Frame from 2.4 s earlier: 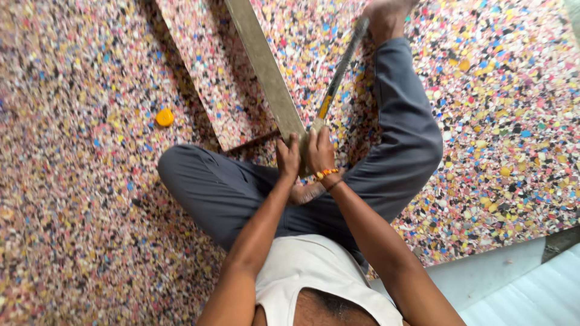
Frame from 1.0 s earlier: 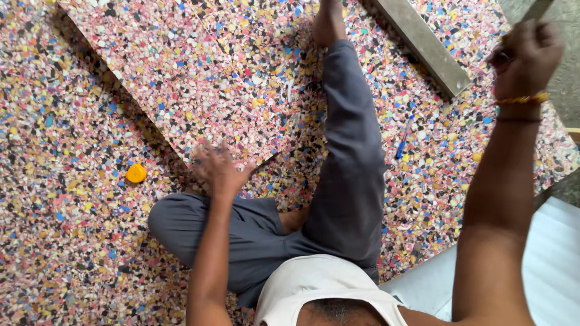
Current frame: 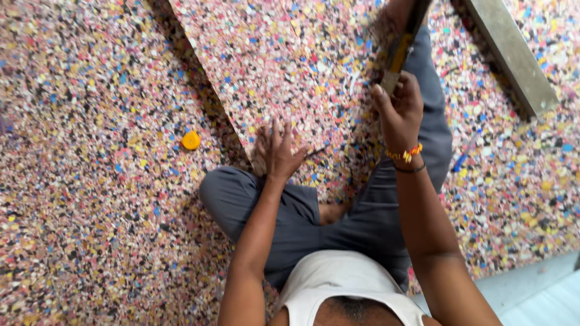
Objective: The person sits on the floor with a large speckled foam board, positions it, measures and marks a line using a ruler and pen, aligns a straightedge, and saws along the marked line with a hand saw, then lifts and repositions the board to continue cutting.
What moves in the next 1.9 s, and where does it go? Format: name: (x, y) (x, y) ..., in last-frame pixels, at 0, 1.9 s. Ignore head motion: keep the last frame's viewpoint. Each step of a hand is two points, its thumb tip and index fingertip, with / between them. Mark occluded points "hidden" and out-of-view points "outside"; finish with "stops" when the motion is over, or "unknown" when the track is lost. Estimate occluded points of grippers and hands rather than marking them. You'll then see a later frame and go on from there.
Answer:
speckled foam board: (254, 63) (238, 30)
left hand: (304, 146)/(283, 120) (257, 46)/(241, 31)

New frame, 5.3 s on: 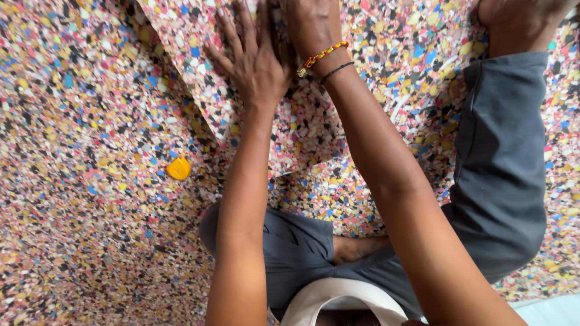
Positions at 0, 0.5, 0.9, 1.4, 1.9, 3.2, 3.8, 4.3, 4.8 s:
speckled foam board: (249, 63) (259, 90) (258, 97) (267, 130) (268, 142) (272, 152) (266, 147) (267, 148) (260, 119)
hand saw blade with yellow end: hidden (307, 41) (315, 52) hidden hidden (339, 132) (337, 127) (340, 143) (343, 162)
left hand: (282, 39)/(262, 2) (283, 37)/(270, 31) (309, 93)/(293, 65) (320, 117)/(303, 89) (313, 115)/(303, 88) (317, 117)/(301, 98) (315, 116)/(298, 95) (312, 113)/(298, 90) (312, 107)/(295, 77)

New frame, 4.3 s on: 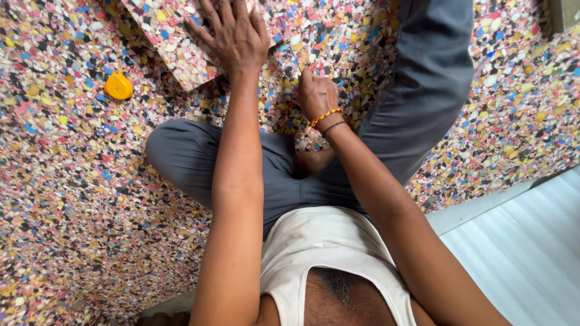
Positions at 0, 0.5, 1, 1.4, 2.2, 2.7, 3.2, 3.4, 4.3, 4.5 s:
speckled foam board: (199, 32) outside outside outside outside outside outside outside outside outside
hand saw blade with yellow end: (290, 45) (296, 64) (403, 43) outside outside outside outside outside outside (295, 4)
left hand: (253, 6)/outside (253, 0)/outside outside (291, 107)/(282, 94) (176, 39)/(153, 44) (181, 32)/(168, 25) (162, 25)/(146, 36) (161, 27)/(143, 43) (221, 65)/(211, 69) (236, 75)/(226, 81)
right hand: (301, 77)/(304, 76) (328, 142)/(332, 133) (384, 134)/(381, 139) (376, 74)/(377, 60) (321, 48)/(326, 51) outside outside outside (301, 45)/(295, 32) (311, 36)/(306, 32)

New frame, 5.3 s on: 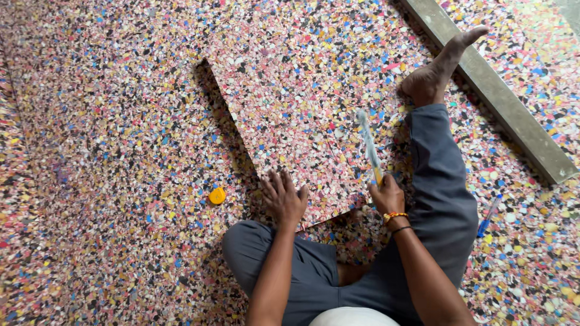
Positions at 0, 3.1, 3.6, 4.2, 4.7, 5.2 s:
speckled foam board: (283, 131) (270, 104) (282, 122) (188, 14) (185, 77) (191, 119)
hand saw blade with yellow end: (370, 147) hidden (287, 53) outside (291, 28) (288, 16)
left hand: (304, 184)/(281, 169) (291, 157)/(270, 142) (235, 97)/(212, 104) (158, 68)/(130, 61) (234, 43)/outside (273, 31)/outside
right hand: (368, 182)/(380, 180) (289, 72)/(283, 57) (291, 63)/(297, 44) (309, 26)/outside (298, 91)/(307, 90) (312, 118)/(320, 106)

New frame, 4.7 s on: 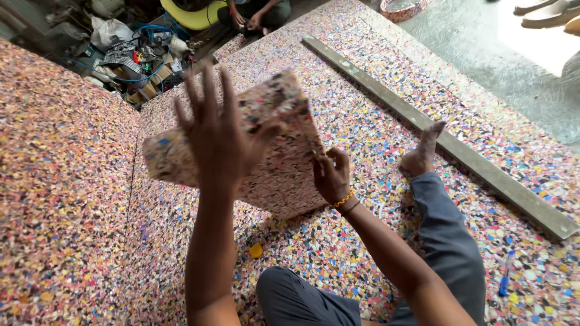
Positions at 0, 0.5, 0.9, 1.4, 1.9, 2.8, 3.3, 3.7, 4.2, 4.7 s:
speckled foam board: (254, 149) (257, 158) (254, 158) (251, 160) (250, 162) (250, 160) (255, 166) (263, 166) (259, 165) (263, 153)
hand saw blade with yellow end: (310, 127) (306, 120) (286, 79) (283, 74) (294, 99) (297, 110) (310, 121) (319, 144) (302, 121) (298, 128)
left hand: (279, 126)/(221, 76) (293, 121)/(250, 91) (285, 118)/(253, 89) (286, 120)/(248, 87) (284, 119)/(245, 89) (280, 120)/(250, 97) (296, 119)/(263, 79) (315, 113)/(269, 78) (308, 113)/(265, 84) (300, 108)/(276, 80)
right hand: (315, 160)/(320, 158) (322, 173)/(325, 164) (310, 142)/(310, 124) (309, 146)/(307, 132) (311, 156)/(310, 139) (314, 168)/(314, 151) (322, 174)/(325, 163) (332, 191)/(333, 178) (319, 170)/(317, 155) (316, 175)/(315, 160)

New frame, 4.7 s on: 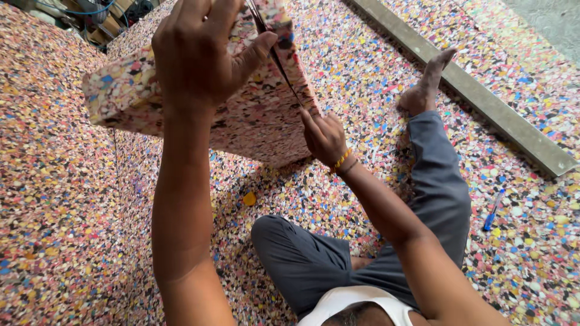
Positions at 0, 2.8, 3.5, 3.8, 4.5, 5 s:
speckled foam board: (231, 100) (234, 84) (250, 69) (283, 127) (285, 140) (283, 140)
hand saw blade with yellow end: (279, 65) (301, 93) (289, 55) (299, 81) (293, 86) (294, 89)
left hand: (272, 36)/outside (236, 44)/(206, 10) (228, 105)/(222, 111) (259, 127)/(255, 135) (264, 146)/(261, 154) (266, 153)/(265, 155)
right hand: (304, 121)/(300, 104) (320, 145)/(322, 134) (298, 96)/(304, 98) (305, 111)/(319, 123) (306, 110)/(299, 95) (303, 108)/(297, 91)

